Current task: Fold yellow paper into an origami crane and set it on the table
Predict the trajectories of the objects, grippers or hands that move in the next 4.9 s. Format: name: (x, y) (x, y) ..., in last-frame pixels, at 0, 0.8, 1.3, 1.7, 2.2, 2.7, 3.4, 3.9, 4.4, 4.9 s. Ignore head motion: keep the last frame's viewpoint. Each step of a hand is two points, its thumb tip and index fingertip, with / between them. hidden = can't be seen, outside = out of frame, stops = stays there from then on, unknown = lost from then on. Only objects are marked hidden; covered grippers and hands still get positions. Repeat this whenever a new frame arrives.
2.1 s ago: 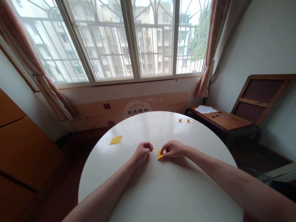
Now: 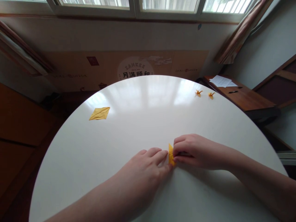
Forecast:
right hand: (178, 159)/(178, 163) (175, 156)/(176, 161) (174, 154)/(175, 158) (172, 153)/(176, 157) (173, 153)/(176, 158) (173, 152)/(174, 158) (171, 151)/(176, 157) stops

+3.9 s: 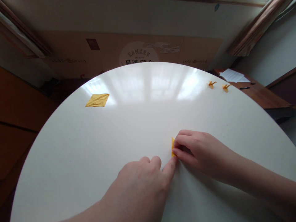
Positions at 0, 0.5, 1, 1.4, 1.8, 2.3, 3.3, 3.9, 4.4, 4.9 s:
left hand: (154, 185)/(173, 162) (154, 184)/(172, 163) (162, 182)/(162, 185) (164, 178)/(170, 170) (162, 174)/(172, 165) (164, 180)/(176, 169) (177, 183)/(181, 164) (178, 187)/(185, 164) (177, 188)/(186, 169) (178, 168)/(187, 156)
right hand: (178, 150)/(182, 157) (176, 150)/(182, 157) (176, 149)/(182, 157) (176, 149)/(181, 156) (177, 149)/(185, 155) (176, 148)/(191, 153) (183, 150)/(178, 155) (187, 159)/(180, 166) (188, 148)/(178, 148) (183, 154)/(176, 148)

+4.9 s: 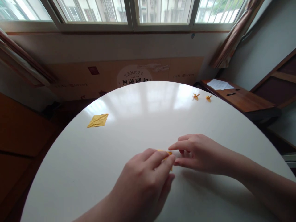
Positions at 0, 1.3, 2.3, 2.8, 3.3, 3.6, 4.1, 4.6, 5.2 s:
small folded yellow paper: (168, 154) (161, 155) (164, 146) (164, 153) (168, 162) (169, 164) (167, 157) (173, 153) (174, 163)
left hand: (169, 172)/(177, 161) (150, 135)/(152, 138) (163, 149)/(162, 151) (165, 149)/(165, 153) (171, 157)/(168, 160) (171, 159)/(169, 163) (169, 151)/(162, 154) (173, 149)/(166, 151) (168, 156)/(165, 161)
right hand: (176, 160)/(170, 156) (165, 159)/(164, 149) (169, 148)/(166, 137) (169, 150)/(167, 148) (173, 160)/(172, 162) (179, 163)/(180, 166) (187, 154)/(190, 159) (175, 146)/(174, 148) (168, 154)/(168, 158)

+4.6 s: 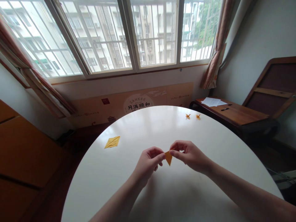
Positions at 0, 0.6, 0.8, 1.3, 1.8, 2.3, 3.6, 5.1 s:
small folded yellow paper: (168, 157) (170, 164) (170, 165) (171, 156) (168, 155) (167, 154) (166, 153) (164, 151)
left hand: (168, 155)/(164, 157) (166, 160)/(164, 164) (164, 160)/(163, 165) (165, 156)/(164, 160) (166, 154)/(164, 159) (165, 152)/(162, 159) (165, 153)/(164, 156) (159, 152)/(162, 155)
right hand: (168, 152)/(169, 155) (165, 158)/(166, 161) (165, 157)/(166, 161) (170, 148)/(170, 152) (168, 149)/(168, 153) (169, 152)/(164, 150) (169, 155)/(167, 156) (167, 156)/(167, 154)

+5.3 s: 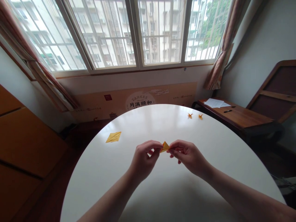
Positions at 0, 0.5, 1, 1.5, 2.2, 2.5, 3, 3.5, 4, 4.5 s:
small folded yellow paper: (165, 147) (165, 149) (166, 148) (167, 148) (167, 150) (166, 149) (169, 152) (169, 150) (167, 149) (167, 146)
left hand: (160, 149)/(165, 150) (164, 151)/(166, 153) (163, 152)/(168, 152) (163, 156)/(171, 152) (170, 154)/(170, 150) (168, 150)/(169, 154) (168, 151)/(168, 156) (167, 148)/(167, 153) (166, 148)/(164, 152) (167, 152)/(166, 157)
right hand: (168, 151)/(168, 151) (168, 151)/(166, 151) (170, 147)/(165, 150) (172, 146)/(170, 149) (171, 149)/(169, 150) (169, 151)/(167, 150) stops

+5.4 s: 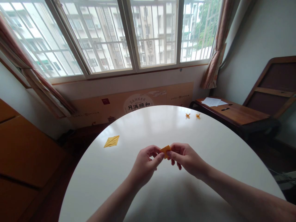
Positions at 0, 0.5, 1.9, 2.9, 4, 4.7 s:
small folded yellow paper: (166, 152) (167, 156) (163, 157) (162, 152) (162, 153) (162, 150)
left hand: (166, 154)/(165, 157) (166, 154)/(165, 158) (163, 150)/(160, 159) (164, 149)/(162, 160) (149, 140)/(148, 153) (146, 138)/(143, 157)
right hand: (166, 153)/(166, 156) (166, 153)/(166, 157) (164, 156)/(165, 161) (164, 156)/(166, 162) (163, 158)/(166, 161) (163, 153)/(166, 156)

